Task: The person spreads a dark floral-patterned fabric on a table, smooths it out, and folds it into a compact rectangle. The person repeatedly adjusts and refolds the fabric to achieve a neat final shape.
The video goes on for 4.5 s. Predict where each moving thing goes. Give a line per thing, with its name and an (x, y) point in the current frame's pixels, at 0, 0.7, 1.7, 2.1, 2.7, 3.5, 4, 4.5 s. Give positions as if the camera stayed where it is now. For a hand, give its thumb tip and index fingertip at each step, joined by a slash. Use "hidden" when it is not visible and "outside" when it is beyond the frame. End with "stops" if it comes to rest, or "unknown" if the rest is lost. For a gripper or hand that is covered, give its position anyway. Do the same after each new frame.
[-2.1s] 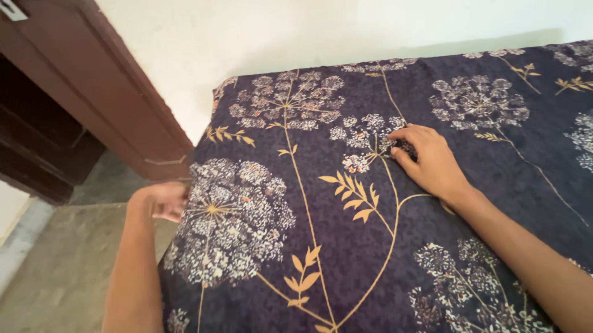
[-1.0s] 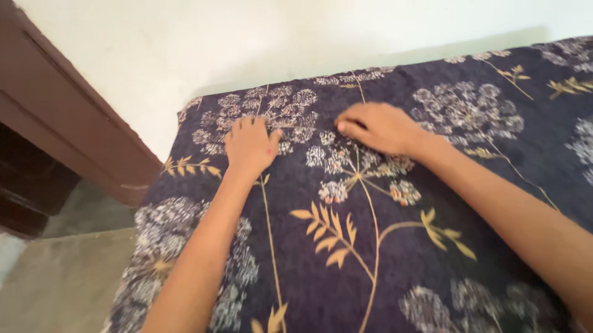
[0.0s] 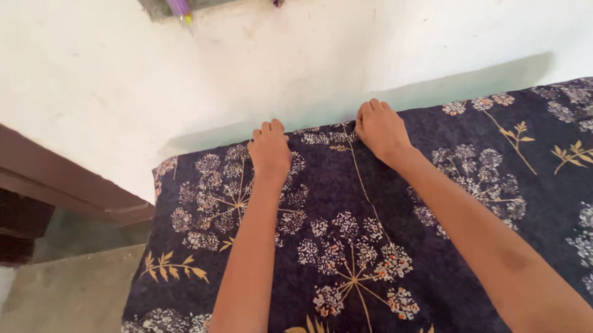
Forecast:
dark floral-patterned fabric: (389, 245) (387, 257) (393, 242) (388, 229) (389, 232) (389, 229) (387, 223) (380, 237)
left hand: (284, 142)/(278, 130) (292, 175)/(293, 168) (324, 134)/(316, 128) (321, 189)/(321, 185) (332, 193)/(329, 189) (329, 122)/(329, 116) (347, 123)/(340, 98) (282, 177)/(285, 154)
right hand: (360, 118)/(365, 116) (373, 174)/(375, 167) (363, 135)/(366, 135) (364, 127)/(362, 118) (324, 127)/(323, 121) (336, 110)/(336, 101) (346, 120)/(345, 116) (505, 134)/(510, 118)

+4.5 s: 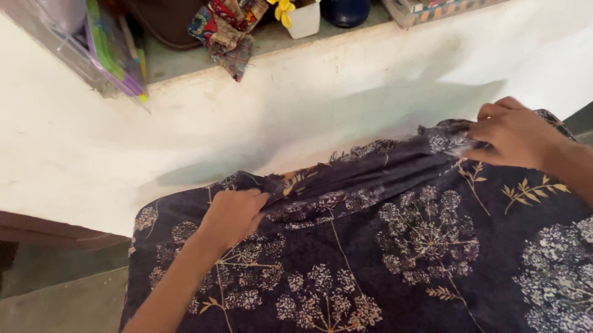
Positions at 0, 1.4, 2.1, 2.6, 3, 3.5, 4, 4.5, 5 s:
dark floral-patterned fabric: (361, 268) (368, 266) (363, 265) (358, 264) (355, 268) (345, 271) (337, 266) (331, 268) (323, 270)
left hand: (264, 217)/(266, 193) (329, 261)/(330, 239) (223, 170)/(228, 158) (226, 240)/(229, 218) (199, 228)/(202, 209) (189, 231)/(192, 219) (175, 246)/(173, 227) (157, 246)/(158, 229) (154, 257)/(151, 236)
right hand: (468, 161)/(472, 144) (345, 121)/(345, 121) (300, 174)/(292, 165) (301, 146)/(295, 129) (258, 180)/(251, 174) (253, 181)/(255, 176) (219, 183)/(216, 170) (198, 193)/(204, 186) (181, 197)/(172, 193)

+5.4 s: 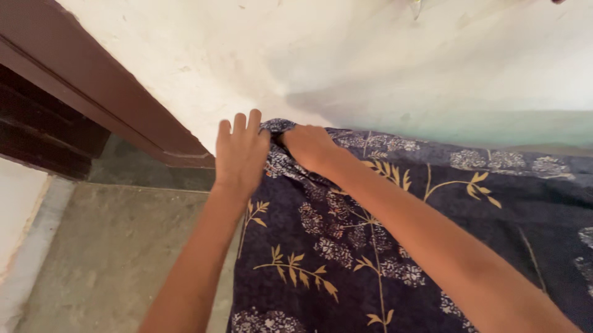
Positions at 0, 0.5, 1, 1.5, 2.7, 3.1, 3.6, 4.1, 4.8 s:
dark floral-patterned fabric: (463, 273) (455, 255) (468, 257) (475, 275) (471, 281) (482, 276) (484, 276) (505, 284) (494, 284)
left hand: (255, 148)/(256, 143) (262, 158)/(257, 134) (281, 151)/(288, 128) (404, 192)/(397, 157) (467, 202)/(470, 181) (481, 221)/(461, 191) (453, 225)/(446, 204) (371, 149)/(365, 134) (226, 177)/(222, 179)
right hand: (291, 147)/(286, 146) (269, 122)/(278, 110) (317, 130)/(324, 132) (459, 157)/(459, 148) (551, 144)/(565, 140) (546, 134)/(573, 123) (539, 158)/(552, 155) (480, 163)/(486, 141) (432, 166)/(438, 153)

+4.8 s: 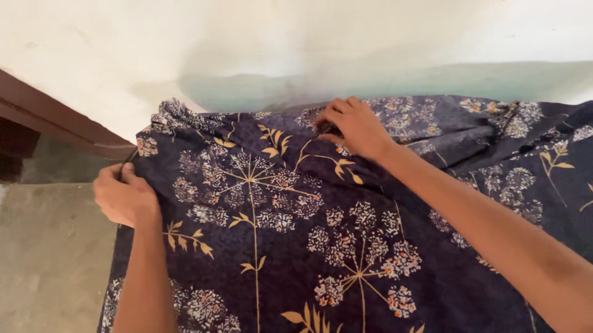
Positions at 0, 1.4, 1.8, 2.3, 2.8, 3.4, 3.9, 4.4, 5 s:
dark floral-patterned fabric: (385, 236) (384, 240) (381, 245) (385, 240) (387, 242) (370, 224) (394, 220) (397, 219) (386, 219)
left hand: (128, 166)/(125, 169) (243, 124)/(243, 119) (429, 162)/(432, 138) (412, 182)/(425, 156) (417, 178)/(425, 155) (422, 186)/(426, 162) (501, 183)/(491, 141) (505, 189)/(516, 173) (369, 109)/(359, 98)
right hand: (324, 133)/(328, 121) (342, 118)/(350, 109) (482, 125)/(483, 119) outside outside outside (585, 127)/(584, 116) (532, 95)/(541, 101) (568, 95)/(591, 88)

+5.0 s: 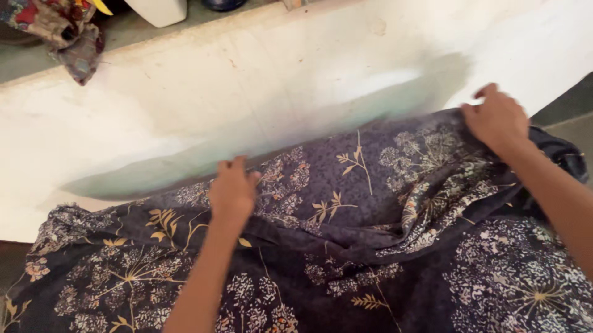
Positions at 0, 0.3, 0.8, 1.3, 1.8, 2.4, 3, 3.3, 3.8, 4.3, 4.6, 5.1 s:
dark floral-patterned fabric: (306, 277) (300, 280) (303, 282) (309, 276) (304, 272) (315, 273) (313, 266) (309, 270) (308, 281) (295, 277) (301, 278) (309, 288)
left hand: (258, 172)/(248, 162) (227, 157)/(226, 160) (215, 179)/(205, 182) (299, 171)/(294, 157) (309, 115)/(291, 83) (294, 151)/(278, 141) (312, 167)/(298, 162) (312, 170)/(295, 161) (186, 186)/(188, 179) (76, 219)/(53, 212) (76, 222)/(70, 224) (57, 209)/(59, 207)
right hand: (462, 105)/(482, 94) (503, 108)/(516, 118) (517, 93)/(518, 97) (504, 162)/(493, 137) (510, 84)/(542, 50) (476, 101)/(480, 92) (506, 114)/(512, 115) (514, 117)/(519, 119) (402, 123)/(404, 110) (246, 192)/(246, 175) (255, 181)/(259, 168) (205, 224)/(203, 202)

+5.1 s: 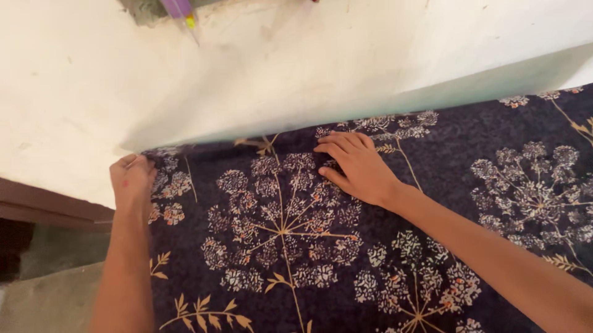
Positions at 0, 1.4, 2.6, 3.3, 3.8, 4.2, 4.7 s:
dark floral-patterned fabric: (422, 245) (415, 249) (412, 263) (425, 261) (375, 227) (387, 226) (383, 230)
left hand: (139, 160)/(136, 160) (147, 196)/(138, 195) (337, 195)/(314, 161) (345, 172)/(318, 140) (579, 264)/(530, 203) outside outside
right hand: (321, 172)/(319, 150) (350, 150)/(349, 141) (502, 170)/(517, 135) outside outside outside outside

